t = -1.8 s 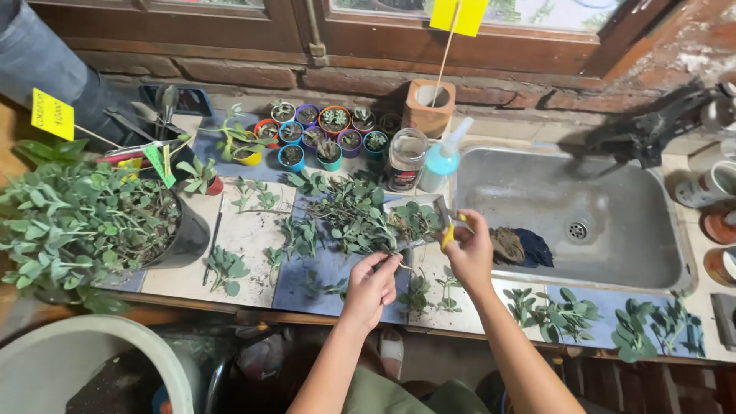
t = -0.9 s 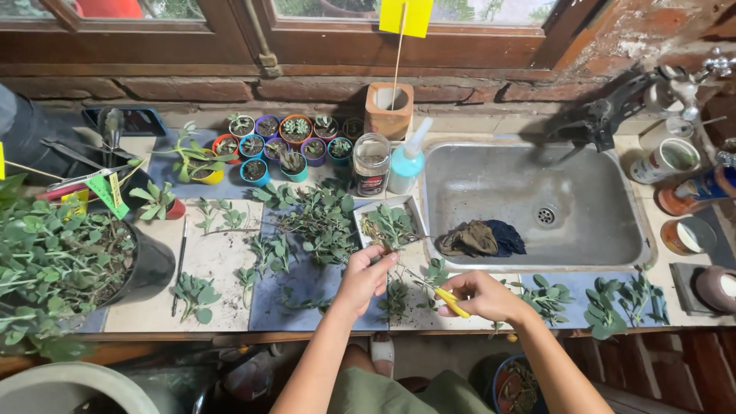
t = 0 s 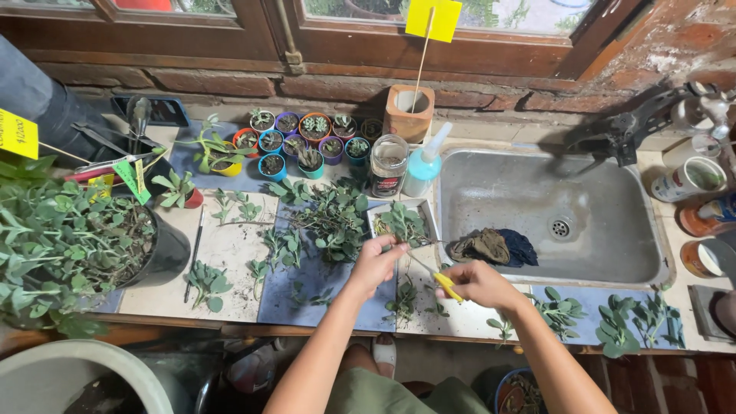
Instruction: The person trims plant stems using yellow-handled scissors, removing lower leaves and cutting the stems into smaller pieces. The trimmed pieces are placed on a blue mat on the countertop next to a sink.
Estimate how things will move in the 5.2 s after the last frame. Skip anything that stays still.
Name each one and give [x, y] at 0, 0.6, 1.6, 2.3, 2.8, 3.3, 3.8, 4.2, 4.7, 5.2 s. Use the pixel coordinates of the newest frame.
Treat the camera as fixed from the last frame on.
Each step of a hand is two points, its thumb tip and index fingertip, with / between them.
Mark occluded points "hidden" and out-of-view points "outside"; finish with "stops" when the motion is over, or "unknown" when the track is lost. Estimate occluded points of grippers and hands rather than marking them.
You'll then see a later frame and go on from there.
yellow-handled scissors: [438, 278] [427, 246] [451, 268] [474, 284] [489, 293] [489, 276] [473, 269] [466, 271] [467, 268] [465, 257]
long leafy stem cutting: [401, 230] [402, 223] [416, 240] [439, 255] [448, 259] [450, 239] [450, 236] [446, 234] [440, 234] [431, 230]
left hand: [405, 246]/[407, 244] [395, 214]/[395, 213] [418, 266]/[422, 260] [441, 277]/[439, 279] [448, 278]/[439, 286] [416, 240]/[417, 256] [456, 259]/[452, 254] [449, 249]/[448, 249] [440, 248]/[444, 252] [430, 248]/[433, 249]
right hand: [442, 295]/[435, 286] [425, 262]/[430, 243] [432, 276]/[444, 263] [452, 293]/[465, 276] [463, 297]/[482, 285] [465, 278]/[485, 266] [468, 268]/[481, 259] [462, 268]/[473, 259] [458, 266]/[471, 258] [446, 259]/[462, 250]

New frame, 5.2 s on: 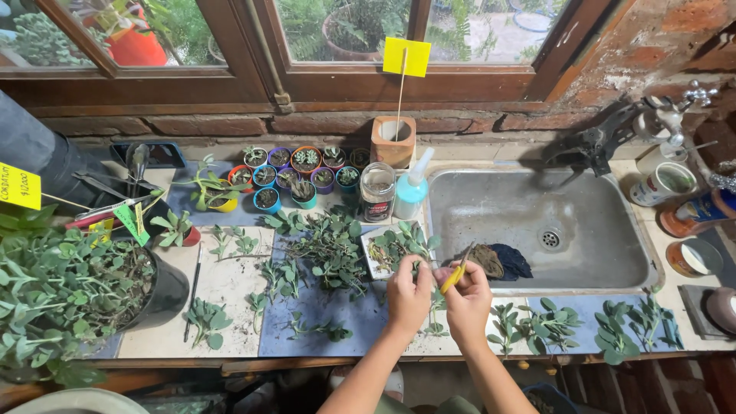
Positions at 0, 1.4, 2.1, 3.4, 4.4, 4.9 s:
yellow-handled scissors: [457, 273] [473, 265] [464, 279] [427, 288] [431, 283] [434, 295]
long leafy stem cutting: [422, 248] [429, 232] [401, 240] [394, 242] [394, 242] [383, 251]
left hand: [422, 266]/[426, 267] [415, 256]/[400, 245] [417, 246]/[419, 245] [411, 248]/[412, 249] [403, 252]/[404, 249] [392, 259]/[391, 257]
right hand: [438, 276]/[453, 266] [452, 264]/[470, 254] [454, 278]/[440, 284] [418, 291]/[419, 306] [441, 279]/[417, 280] [436, 292]/[416, 297]

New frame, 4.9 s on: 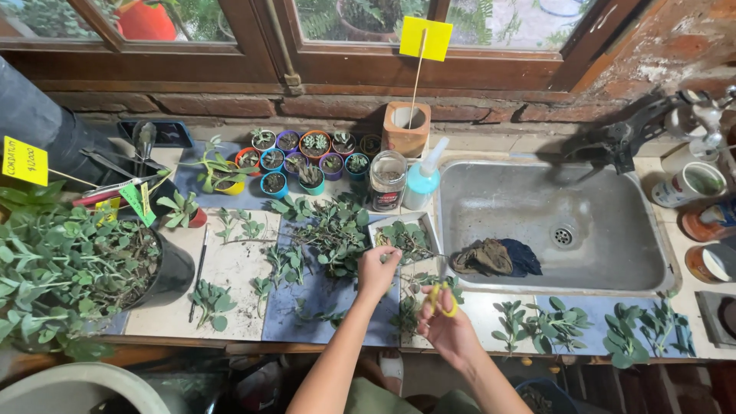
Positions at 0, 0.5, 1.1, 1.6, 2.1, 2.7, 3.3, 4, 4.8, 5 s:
yellow-handled scissors: [442, 292] [493, 314] [476, 314] [446, 283] [440, 268] [436, 258] [432, 257] [428, 255] [448, 266] [467, 292]
long leafy stem cutting: [391, 244] [401, 237] [415, 228] [412, 224] [416, 222] [408, 217] [406, 219] [410, 219] [379, 221] [388, 261]
left hand: [400, 252]/[398, 250] [413, 289]/[421, 292] [423, 238]/[429, 238] [419, 232]/[416, 234] [425, 229]/[421, 233] [419, 225]/[417, 228] [416, 227]/[412, 229] [417, 227]/[414, 228] [388, 228]/[389, 231] [386, 269]/[390, 269]
right hand: [444, 289]/[422, 292] [499, 312]/[474, 311] [482, 309]/[456, 315] [451, 302]/[452, 288] [443, 283]/[453, 284] [441, 269]/[448, 269] [432, 267]/[446, 266] [435, 265]/[445, 261] [455, 284]/[455, 267] [458, 301]/[466, 295]

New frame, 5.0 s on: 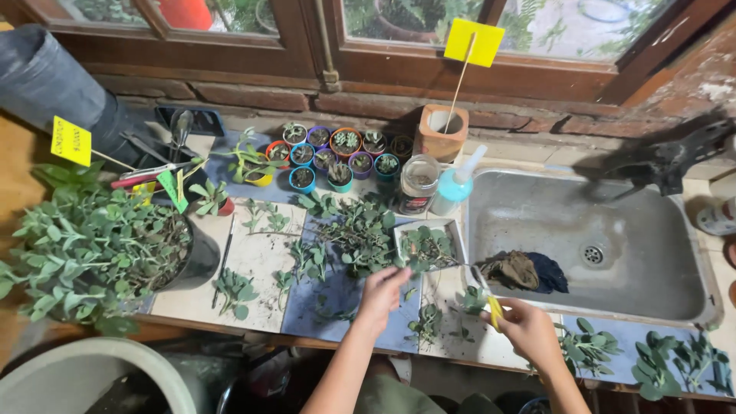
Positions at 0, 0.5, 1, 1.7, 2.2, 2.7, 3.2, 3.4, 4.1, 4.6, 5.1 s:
yellow-handled scissors: [491, 302] [481, 340] [462, 336] [476, 346] [486, 351] [484, 357] [488, 362] [494, 365] [454, 319] [445, 295] [459, 327]
long leafy stem cutting: [412, 265] [290, 296] [229, 287] [236, 284] hidden hidden hidden hidden hidden hidden hidden
short leafy stem cutting: [304, 258] [304, 258] [304, 258] [304, 258] [304, 258] [304, 258] [293, 252] [304, 247] [401, 251] [424, 255] [412, 247]
left hand: [410, 272]/[413, 272] [297, 308]/[296, 317] [229, 297]/[225, 296] [267, 293]/[266, 292] [281, 292]/[283, 298] [284, 248]/[285, 257] [305, 264]/[295, 260] [297, 260]/[303, 257] [396, 279]/[406, 275] [420, 279]/[420, 274] [419, 265]/[424, 259]
right hand: [481, 312]/[489, 306] [472, 348]/[477, 341] [452, 348]/[457, 337] [465, 357]/[474, 349] [475, 362]/[482, 354] [473, 366]/[480, 357] [475, 371]/[483, 363] [482, 373]/[490, 368] [430, 329]/[447, 303] [427, 301]/[443, 281] [460, 331]/[434, 341]

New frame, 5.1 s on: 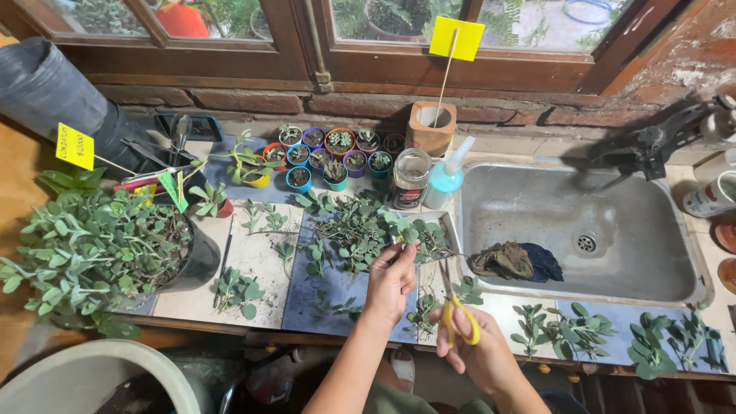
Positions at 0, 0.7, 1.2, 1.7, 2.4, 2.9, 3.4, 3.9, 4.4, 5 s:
yellow-handled scissors: [453, 306] [441, 274] [435, 262] [441, 259] [441, 257] [444, 254] [444, 246] [448, 242] [463, 231] [466, 238]
short leafy stem cutting: [405, 233] [413, 225] [408, 220] [396, 218] [420, 238] [389, 236] [414, 248] [421, 239] [441, 225] [434, 228]
left hand: [413, 250]/[417, 245] [420, 236]/[423, 234] [418, 227]/[414, 229] [405, 225]/[405, 229] [423, 246]/[420, 246] [393, 245]/[393, 253] [416, 263]/[418, 259] [411, 258]/[412, 256] [398, 254]/[397, 247] [430, 244]/[431, 240]
right hand: [454, 309]/[430, 322] [436, 276]/[423, 288] [430, 260]/[423, 273] [431, 255]/[427, 265] [420, 261]/[432, 246] [422, 259]/[436, 242] [419, 246]/[431, 237] [428, 242]/[443, 237] [441, 232]/[455, 226] [443, 238]/[461, 230]

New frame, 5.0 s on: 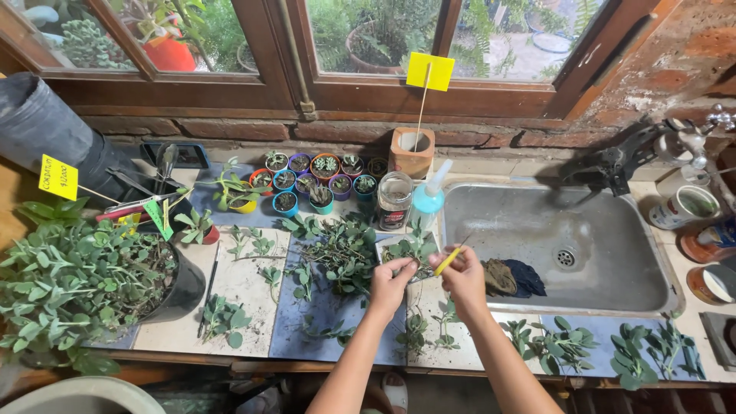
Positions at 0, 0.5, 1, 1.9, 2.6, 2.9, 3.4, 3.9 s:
yellow-handled scissors: [451, 256] [437, 262] [436, 260] [432, 264] [437, 262] [437, 260] [476, 301] [492, 311]
short leafy stem cutting: [420, 248] [409, 247] [409, 249] [406, 253] [396, 256] [374, 261] [289, 316] [272, 279]
left hand: [416, 264]/[418, 260] [421, 268]/[423, 266] [414, 267]/[418, 268] [415, 270]/[420, 264] [397, 268]/[395, 263] [381, 282]/[380, 278] [289, 341]/[291, 338] [274, 300]/[277, 295]
right hand: [429, 257]/[446, 250] [419, 262]/[433, 254] [414, 260]/[430, 250] [414, 269]/[427, 255] [417, 268]/[430, 256] [422, 267]/[431, 260] [458, 302]/[467, 296] [473, 313]/[482, 308]

